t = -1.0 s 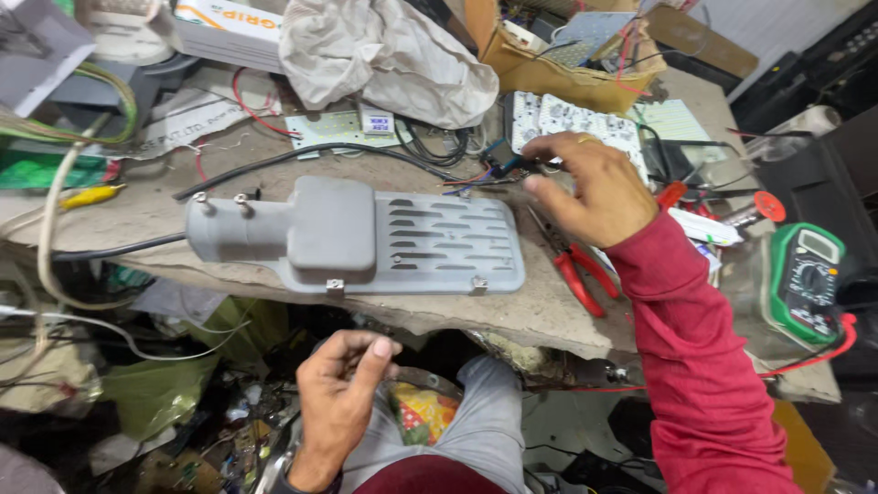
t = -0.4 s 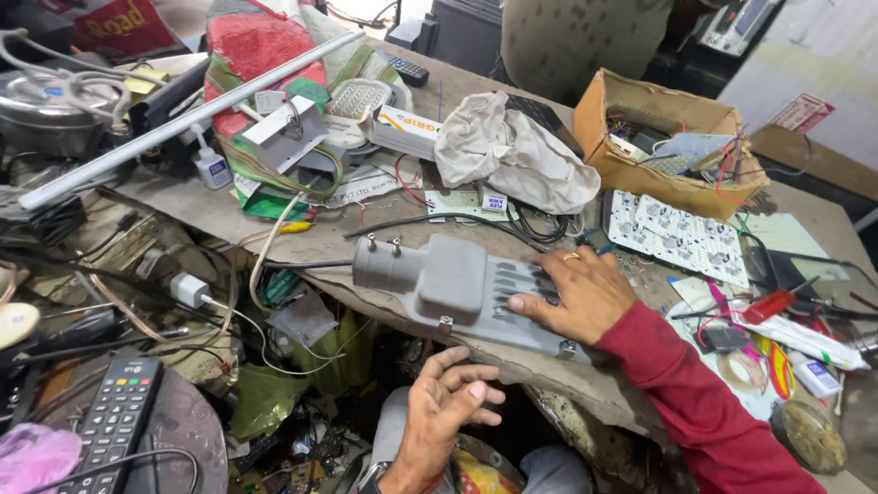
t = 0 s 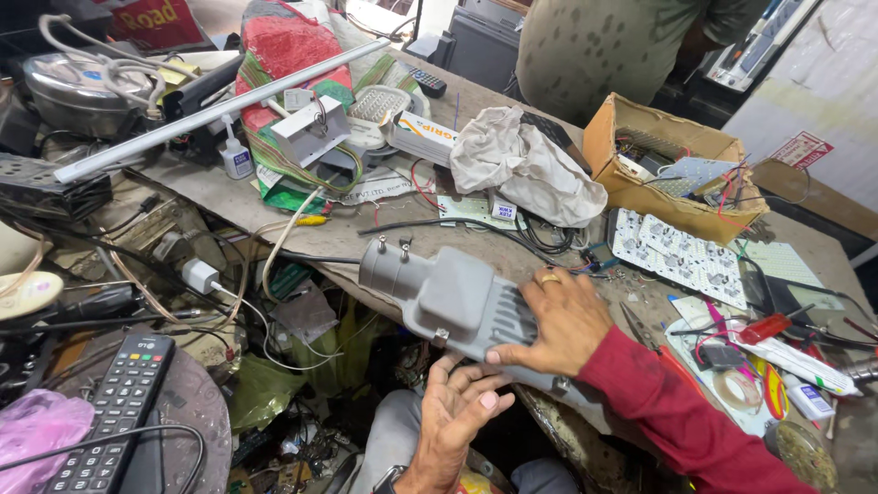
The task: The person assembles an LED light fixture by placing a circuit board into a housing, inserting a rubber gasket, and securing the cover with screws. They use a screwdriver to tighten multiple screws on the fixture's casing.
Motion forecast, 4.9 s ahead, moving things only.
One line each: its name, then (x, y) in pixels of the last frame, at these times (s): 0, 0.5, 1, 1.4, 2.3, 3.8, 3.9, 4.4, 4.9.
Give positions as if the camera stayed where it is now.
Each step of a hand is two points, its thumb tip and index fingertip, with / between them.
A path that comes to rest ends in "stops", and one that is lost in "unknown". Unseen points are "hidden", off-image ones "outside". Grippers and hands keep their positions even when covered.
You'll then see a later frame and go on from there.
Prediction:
gray LED light housing: (480, 313) (478, 351) (530, 347) (573, 343) (562, 310) (538, 297) (537, 298) (539, 306) (524, 303)
red-handled cutting pliers: (656, 350) (656, 350) (656, 350) (656, 350) (656, 350) (696, 354) (684, 333) (687, 351) (687, 351)
small metal clip: hidden hidden hidden hidden hidden (657, 373) (664, 365) (583, 371) (568, 355)
left hand: (490, 390)/(469, 346) (484, 385)/(472, 347) (507, 312)/(521, 288) (550, 288)/(550, 283) (558, 231)/(554, 229) (534, 354)/(560, 246) (531, 354)/(560, 248) (543, 357)/(545, 275) (543, 360)/(541, 281)
right hand: (491, 361)/(525, 284) (513, 318)/(510, 296) (568, 371)/(549, 361) (557, 382)/(539, 385) (599, 375)/(568, 362) (660, 374)/(668, 363) (668, 366)/(676, 355) (587, 384)/(603, 372) (574, 356)/(583, 347)

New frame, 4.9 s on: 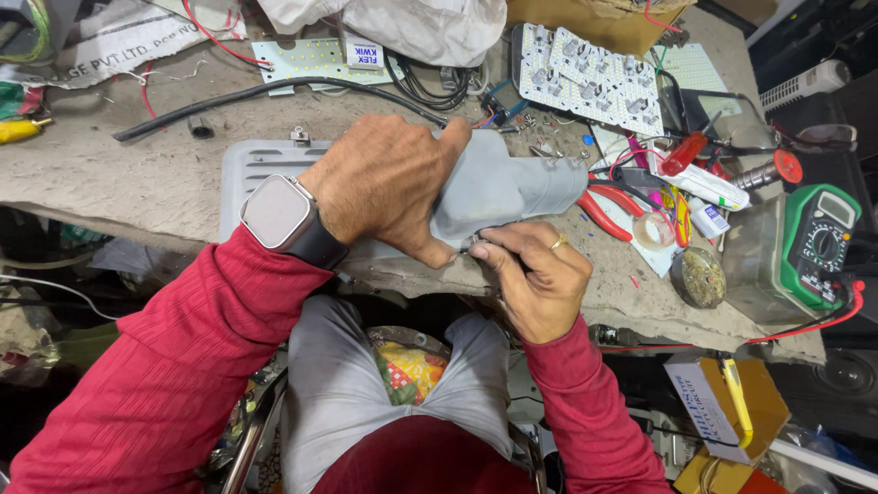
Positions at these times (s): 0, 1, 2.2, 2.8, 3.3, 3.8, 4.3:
red-handled screwdriver: (687, 150) (687, 150) (706, 184) (690, 176) (674, 217) (667, 179) (633, 155)
left hand: (444, 254)/(425, 149) (468, 258)/(467, 134) (489, 280)/(462, 137) (491, 276)/(461, 136) (490, 272)/(461, 136) (493, 276)/(464, 133) (488, 271)/(456, 134)
right hand: (480, 243)/(490, 231) (637, 225)/(632, 204) (790, 196)/(778, 164) (753, 189)/(767, 145) (701, 225)/(761, 157) (678, 192)/(791, 70) (662, 136)/(723, 17)

